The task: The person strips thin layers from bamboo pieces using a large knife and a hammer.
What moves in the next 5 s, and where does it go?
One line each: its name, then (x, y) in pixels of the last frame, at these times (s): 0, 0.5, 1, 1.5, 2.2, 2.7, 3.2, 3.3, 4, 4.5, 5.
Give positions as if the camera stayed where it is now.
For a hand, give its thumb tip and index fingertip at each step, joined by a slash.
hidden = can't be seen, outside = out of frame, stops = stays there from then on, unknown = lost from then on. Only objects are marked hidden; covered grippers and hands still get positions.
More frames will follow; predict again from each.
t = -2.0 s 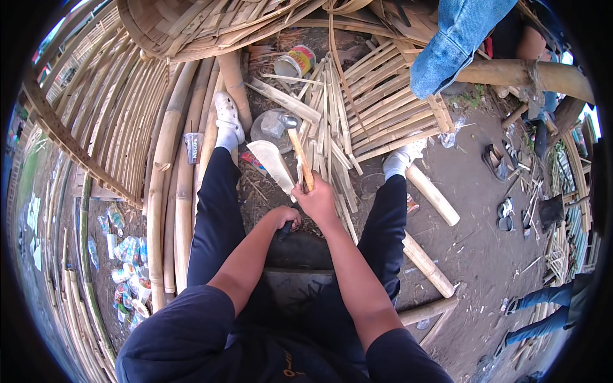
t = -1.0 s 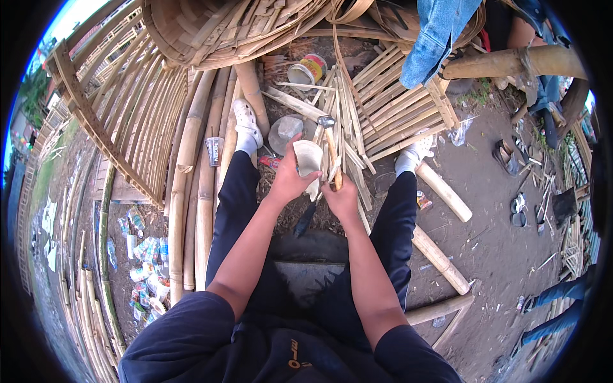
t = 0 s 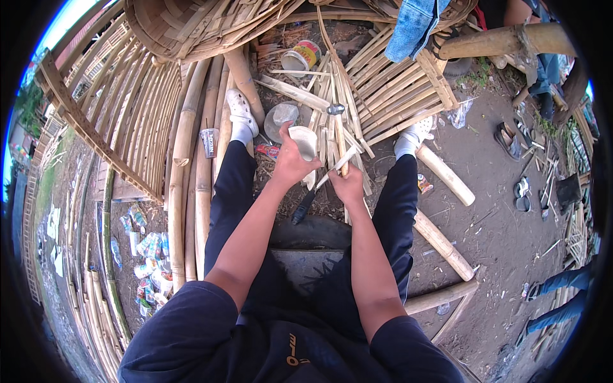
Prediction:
hammer with wooden handle: (340, 139) (388, 148) (383, 140) (392, 123) (355, 136) (340, 146) (328, 145) (332, 141) (333, 137) (349, 123) (336, 112)
large knife with black handle: (312, 193) (312, 193) (312, 193) (312, 193) (312, 193) (312, 193) (312, 193) (312, 193) (316, 197) (281, 184) (218, 168)
wide curved bamboo piece: (304, 146) (271, 151) (281, 164) (282, 160) (285, 158) (296, 156) (307, 165) (312, 165) (320, 165) (325, 153) (317, 139)
thin bamboo strip: (338, 166) (364, 177) (364, 170) (367, 157) (339, 161) (322, 164) stops
left hand: (316, 158)/(289, 122) (275, 145)/(240, 127) (294, 173)/(273, 143) (296, 171)/(274, 138) (298, 173)/(277, 139) (306, 170)/(287, 136) (300, 178)/(298, 147) (292, 187)/(290, 165) (321, 212)/(309, 207) (277, 195)/(267, 202) (223, 181)/(220, 190)
right hand: (330, 171)/(335, 169) (370, 176)/(371, 177) (374, 163)/(378, 169) (382, 156)/(383, 160) (348, 159)/(350, 163) (330, 167)/(337, 176) (308, 171)/(315, 166) (314, 167)/(320, 169) (326, 166)/(326, 168) (335, 152)/(334, 154) (327, 136)/(326, 137)

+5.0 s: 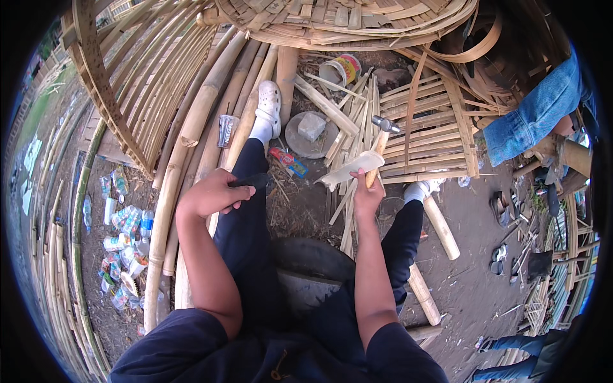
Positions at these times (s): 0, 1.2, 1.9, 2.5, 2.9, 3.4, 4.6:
hammer with wooden handle: (378, 149) (368, 150) (367, 149) (399, 142) (394, 139) (396, 140) (391, 139)
large knife with black handle: (257, 181) (362, 173) stops
wide curved bamboo piece: (351, 169) (344, 161) (343, 159) (349, 160) stops
left hand: (252, 192)/(244, 200) (347, 226)/(340, 234) (343, 225)/(337, 233) (336, 220)/(334, 232) (338, 230)/(342, 229) (341, 229)/(337, 231) (342, 224)/(338, 231)
right hand: (362, 170)/(359, 170) (357, 164)/(352, 173) (353, 163)/(350, 175) (372, 157)/(372, 158) (372, 156)/(368, 161) stops

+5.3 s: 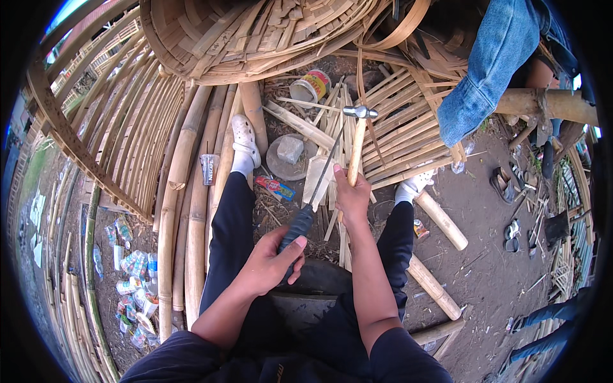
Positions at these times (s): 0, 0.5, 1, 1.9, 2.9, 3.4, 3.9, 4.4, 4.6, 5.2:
hammer with wooden handle: (357, 146) (359, 149) (365, 160) (371, 133) (473, 53) (379, 165) (409, 142) (423, 97) (498, 106) (438, 76)
large knife with black handle: (316, 191) (319, 193) (313, 186) (297, 171) (296, 175) (273, 164) (290, 170) (273, 167) (289, 174) (284, 172)
wide curved bamboo piece: (318, 179) (324, 182) (315, 179) (295, 171) (298, 176) (278, 175) (294, 175) (280, 174) (288, 173) (288, 175)
left hand: (305, 239)/(307, 247) (299, 231)/(306, 242) (300, 225)/(305, 236) (291, 218)/(296, 226) (287, 215)/(293, 227) (269, 200)/(275, 215) (282, 211)/(285, 225) (272, 205)/(275, 220) (283, 211)/(284, 227) (277, 211)/(279, 225)
right hand: (337, 168)/(337, 176) (348, 172)/(346, 183) (374, 191)/(379, 203) (380, 169)/(390, 186) (463, 116)/(452, 145) (384, 195)/(389, 210) (378, 171)/(378, 182) (418, 146)/(418, 172) (452, 139)/(429, 160) (423, 134)/(421, 160)

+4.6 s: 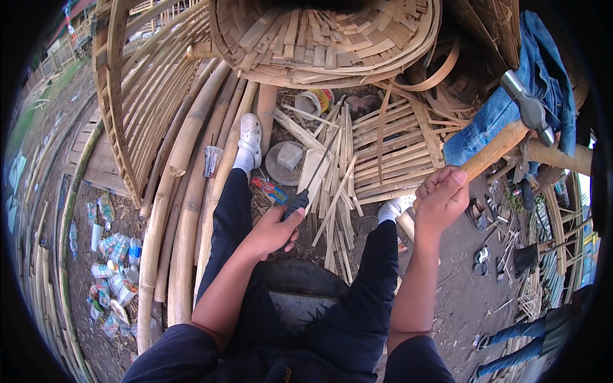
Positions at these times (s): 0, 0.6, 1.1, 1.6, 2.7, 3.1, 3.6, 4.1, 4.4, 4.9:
hammer with wooden handle: (493, 150) (455, 122) (338, 235) (349, 229) (348, 223) (349, 225) (356, 217) (428, 136) (354, 184) (412, 128)
large knife with black handle: (313, 177) (310, 175) (308, 178) (303, 172) (299, 149) (308, 149) (307, 153) (309, 158) (300, 153) (302, 161)
left hand: (305, 209)/(300, 224) (300, 209)/(296, 222) (300, 207)/(295, 220) (283, 213)/(272, 204) (271, 182)/(258, 180) (268, 173)/(257, 182) (258, 181)/(251, 186) (264, 186)/(255, 188) (264, 187)/(254, 190) (261, 191)/(250, 192)
right hand: (459, 168)/(438, 182) (437, 162)/(430, 181) (343, 244)/(352, 254) (347, 243)/(345, 257) (348, 238)/(344, 252) (349, 238)/(346, 252) (356, 235)/(353, 249) (415, 179)/(409, 189) (355, 199)/(356, 208) (401, 168)/(398, 180)

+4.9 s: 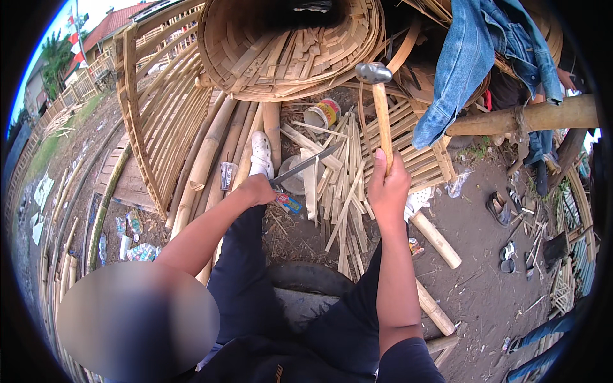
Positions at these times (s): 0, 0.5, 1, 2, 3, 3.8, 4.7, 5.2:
hammer with wooden handle: (382, 117) (350, 207) (354, 160) (340, 209) (349, 181) (350, 197) (360, 180) (347, 209)
large knife with black handle: (301, 167) (288, 162) (307, 166) (288, 170) (315, 195) (309, 198) (323, 196) (314, 201)
wide curved bamboo piece: (309, 181) (301, 179) (316, 178) (297, 179) (322, 185) (314, 184) (325, 181) (317, 179)
left hand: (265, 196)/(257, 198) (256, 198)/(248, 201) (273, 196)/(264, 200) (263, 207)/(256, 209) (291, 221)/(282, 216) (286, 225)/(280, 223) (299, 225)/(294, 222) (296, 226)/(291, 224)
right hand: (376, 156)/(379, 169) (354, 220)/(360, 231) (357, 185)/(362, 191) (344, 219)/(349, 230) (348, 203)/(352, 213) (352, 215)/(356, 225) (365, 200)/(371, 211) (348, 220)/(354, 229)

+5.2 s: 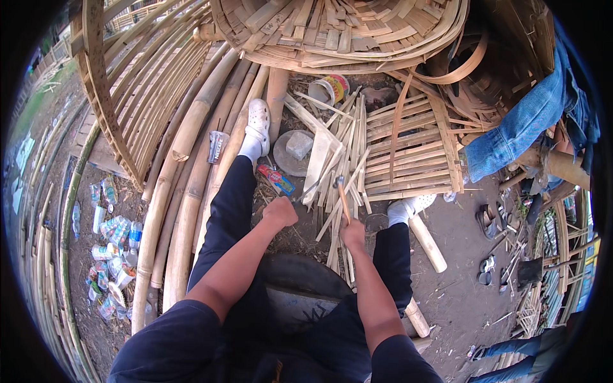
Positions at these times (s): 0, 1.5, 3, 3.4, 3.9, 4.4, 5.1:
hammer with wooden handle: (345, 202) (383, 194) (406, 151) (350, 189) (342, 210) (401, 148) (359, 197)
large knife with black handle: (311, 189) (309, 196) (306, 202) (308, 203) (316, 207) (304, 211) (302, 208)
wide curved bamboo piece: (318, 165) (317, 167) (312, 169) (316, 169) (324, 173) (309, 172) (302, 162)
left hand: (288, 215)/(282, 211) (288, 222)/(283, 218) (287, 225)/(282, 223) (291, 226)/(286, 224) (295, 227)/(289, 225) (291, 230)/(285, 228) (287, 225)/(283, 224)
right hand: (345, 214)/(349, 223) (367, 202)/(364, 210) (385, 174)/(378, 185) (351, 205)/(355, 215) (344, 215)/(346, 224) (382, 174)/(377, 181) (359, 210)/(359, 225)

